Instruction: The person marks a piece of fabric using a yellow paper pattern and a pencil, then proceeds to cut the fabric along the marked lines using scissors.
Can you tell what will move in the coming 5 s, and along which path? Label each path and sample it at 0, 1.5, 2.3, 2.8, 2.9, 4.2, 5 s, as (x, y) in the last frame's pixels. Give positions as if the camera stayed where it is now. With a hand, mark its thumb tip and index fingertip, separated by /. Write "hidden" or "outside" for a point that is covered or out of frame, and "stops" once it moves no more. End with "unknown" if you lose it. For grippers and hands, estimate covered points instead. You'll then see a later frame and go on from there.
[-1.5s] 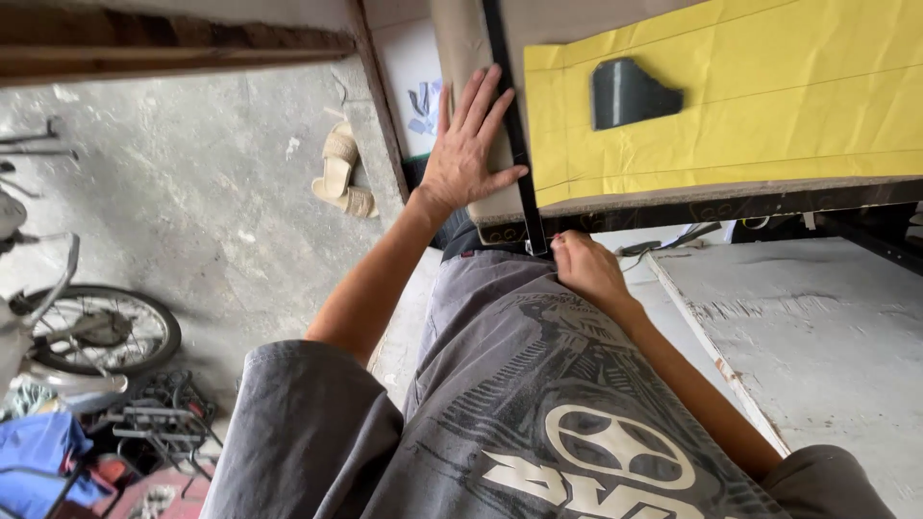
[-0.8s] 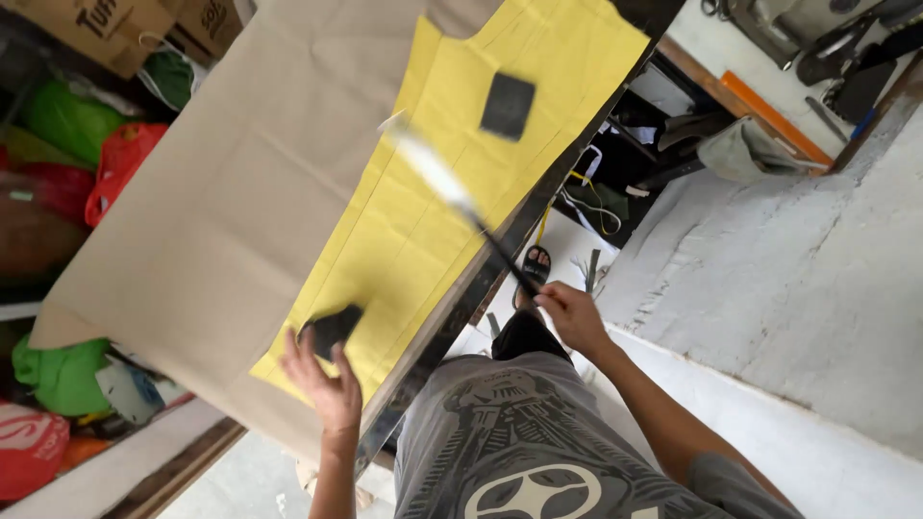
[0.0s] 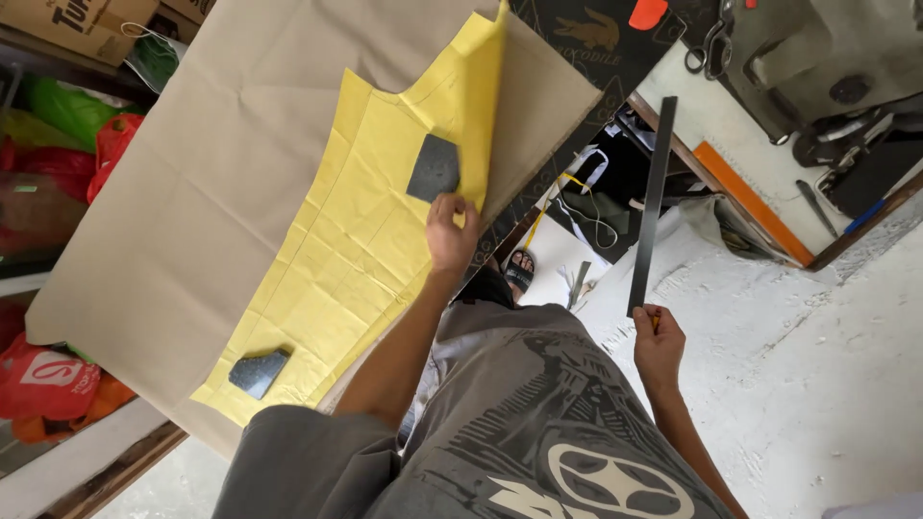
long black ruler: (652, 206) outside stops
yellow paper pattern: (368, 231) (365, 244) (389, 225) (389, 225) (389, 225) (436, 168) (436, 166)
dark five-sided weight: (258, 373) (258, 373) (263, 369) (181, 270) stops
dark square weight: (434, 169) (434, 169) (429, 181) (316, 34) (306, 29) hidden hidden
orange-yellow pencil: (650, 317) hidden hidden (318, 16) (314, 14) (615, 109) (574, 94)
left hand: (472, 205)/(470, 211) (459, 256)/(457, 249) (271, 383)/(243, 353) (190, 290)/(142, 280) (192, 289)/(142, 294) (382, 124)/(391, 139) (395, 109)/(405, 123)
right hand: (640, 310)/(635, 312) (453, 144)/(449, 147) (451, 195)/(411, 157) (337, 58)/(320, 5) (332, 44)/outside (597, 119)/(589, 111) (563, 103)/(553, 93)

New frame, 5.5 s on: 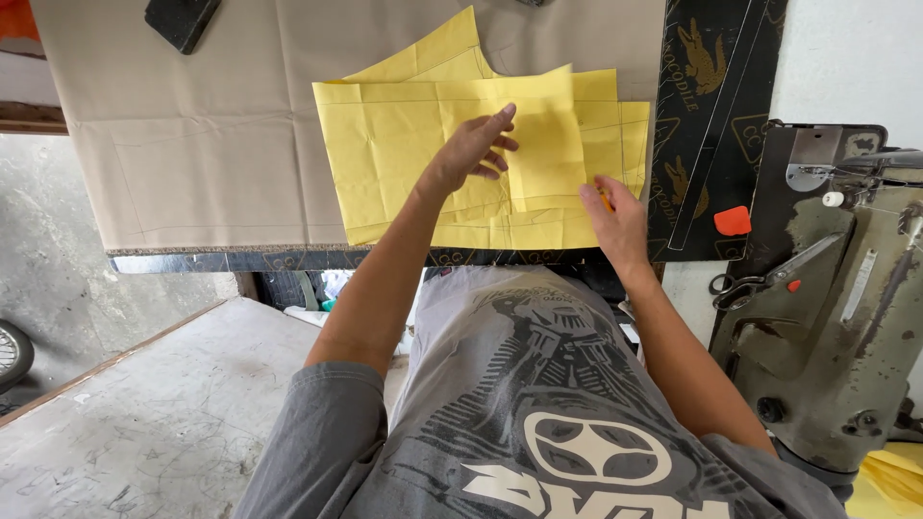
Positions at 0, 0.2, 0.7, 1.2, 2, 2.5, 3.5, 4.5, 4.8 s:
yellow paper pattern: (476, 156) (481, 154) (497, 156) (480, 149) (597, 130) (556, 159) (526, 134) (631, 145) (664, 169)
orange-yellow pencil: (604, 195) (588, 185) (644, 200) (615, 195) (649, 233) (581, 221) (415, 194) hidden hidden
left hand: (515, 103)/(511, 128) (482, 139)/(473, 132) (364, 167)/(360, 180) (372, 129)/(362, 131) (534, 137)/(521, 133) (506, 111)/(520, 122) (381, 184)/(387, 185) (580, 129)/(520, 111) (586, 141)/(573, 142)
right hand: (583, 188)/(596, 181) (568, 186)/(575, 195) (614, 193)/(630, 184) (595, 192)/(605, 176) (678, 199)/(646, 204) (504, 254)/(504, 235) (417, 199)/(429, 203) (637, 197)/(640, 187) (634, 196)/(640, 178)

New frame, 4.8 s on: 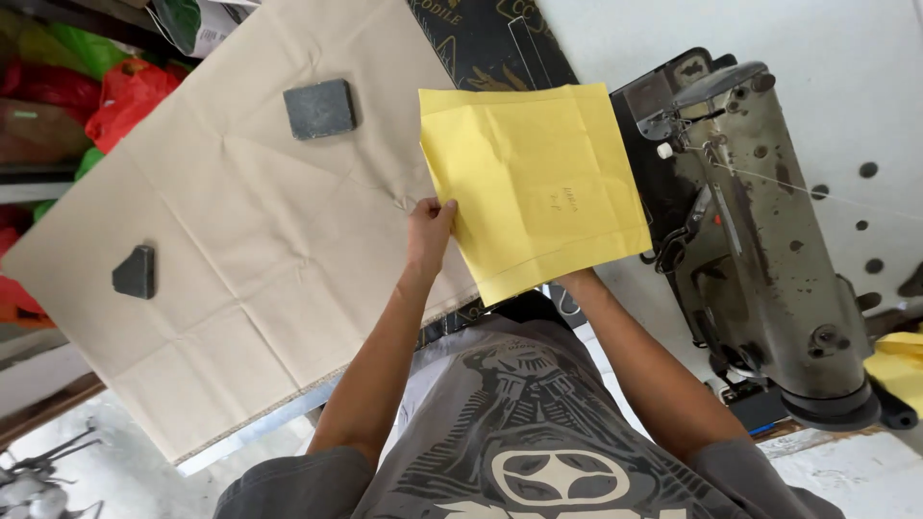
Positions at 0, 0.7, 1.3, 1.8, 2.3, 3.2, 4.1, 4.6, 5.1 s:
yellow paper pattern: (531, 185) (428, 218) (411, 214) (512, 159) (629, 105) stops
orange-yellow pencil: hidden hidden hidden hidden (540, 276) (369, 327) (379, 321) (380, 321) (386, 316)
left hand: (453, 200)/(449, 203) (452, 208)/(429, 211) (455, 196)/(394, 193) (485, 142)/(468, 146) (485, 138)/(477, 134) (382, 324)/(371, 279) (385, 322)/(370, 280) stops
right hand: (513, 225)/(512, 205) (496, 195)/(521, 172) (541, 187)/(547, 188) (573, 231)/(569, 226) (546, 266)/(533, 266) (383, 311)/(376, 311) (390, 307)/(382, 307) (394, 306)/(385, 307) (399, 302)/(389, 302)

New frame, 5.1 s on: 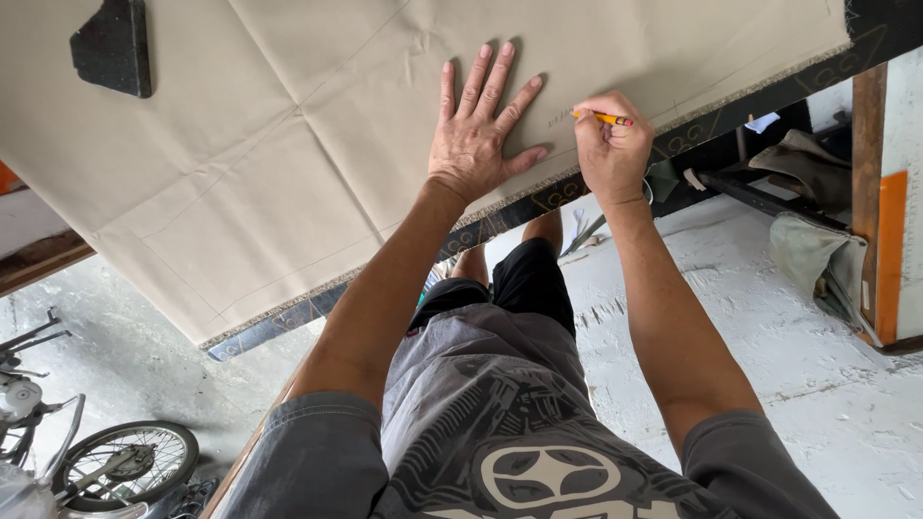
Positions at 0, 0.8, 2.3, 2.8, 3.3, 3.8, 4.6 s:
orange-yellow pencil: (604, 117) (595, 132) outside outside stops
black-handled scissors: outside outside outside outside outside outside (877, 80)
left hand: (551, 151)/(541, 76) (552, 151)/(543, 75) (722, 61)/outside (877, 136)/(906, 84) (508, 148)/(478, 112) (587, 91)/(557, 40) outside
right hand: (589, 112)/(575, 110) (581, 128)/(566, 127) outside outside outside outside (883, 139)/(860, 125)

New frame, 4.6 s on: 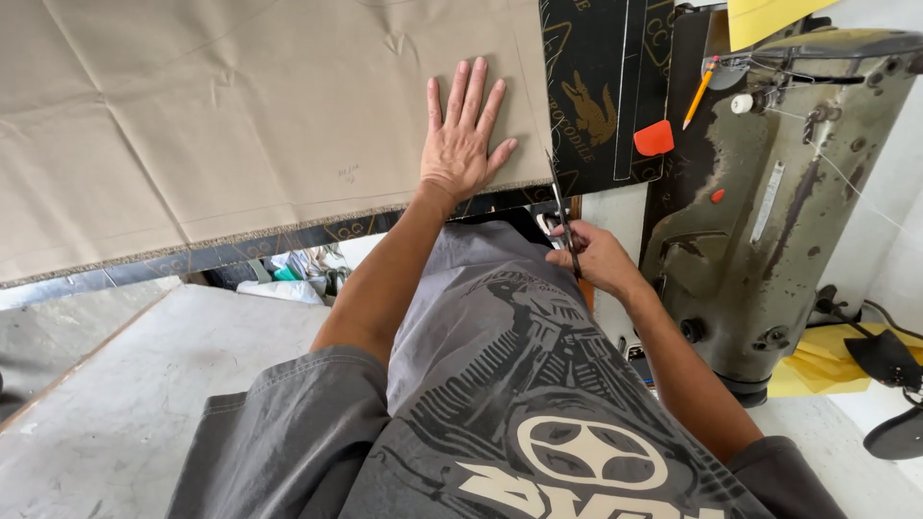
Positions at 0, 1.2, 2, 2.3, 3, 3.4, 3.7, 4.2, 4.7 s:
black-handled scissors: (561, 209) (553, 190) (547, 153) (544, 145) (533, 108) (524, 93) (519, 66) (525, 76) (593, 151)
left hand: (520, 138)/(503, 77) (498, 86)/(494, 44) (494, 42)/outside (493, 37)/outside (493, 36)/outside (502, 15)/outside (525, 9)/outside (525, 8)/outside (563, 231)/(561, 236)
right hand: (546, 253)/(551, 236) (531, 230)/(553, 237) (519, 193)/(543, 194) (519, 185)/(534, 188) (501, 149)/(524, 144) (498, 132)/(517, 142) (492, 113)/(519, 124) (503, 126)/(528, 135) (611, 209)/(622, 187)

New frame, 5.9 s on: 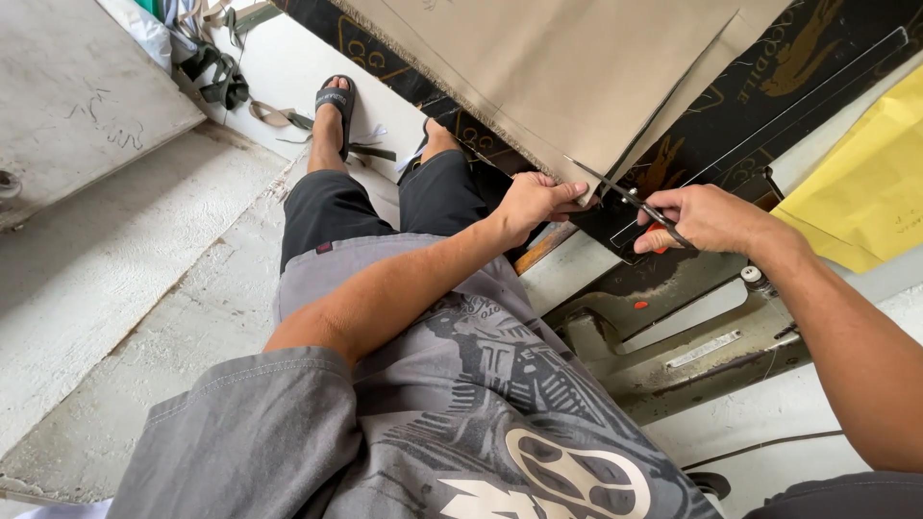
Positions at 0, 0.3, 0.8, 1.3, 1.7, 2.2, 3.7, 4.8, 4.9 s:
black-handled scissors: (630, 198) (625, 197) (611, 181) (588, 174) (563, 161) (545, 149) (489, 115) (458, 82) (447, 70)
beige fabric sheet: (562, 58) (552, 50) (545, 43) (535, 30) (533, 11) outside outside outside outside
left hand: (588, 184)/(581, 196) (576, 174)/(559, 189) (568, 163)/(552, 178) (555, 157)/(540, 177) (540, 153)/(535, 169) (522, 137)/(519, 154) (436, 54)/(448, 73) (411, 38)/(412, 53) (408, 38)/(410, 57)
right hand: (633, 248)/(642, 233) (624, 249)/(634, 225) (610, 240)/(629, 220) (588, 228)/(608, 209) (555, 224)/(587, 205) (538, 209)/(562, 184) (486, 175)/(507, 163) (452, 140)/(470, 126) (442, 129)/(461, 111)

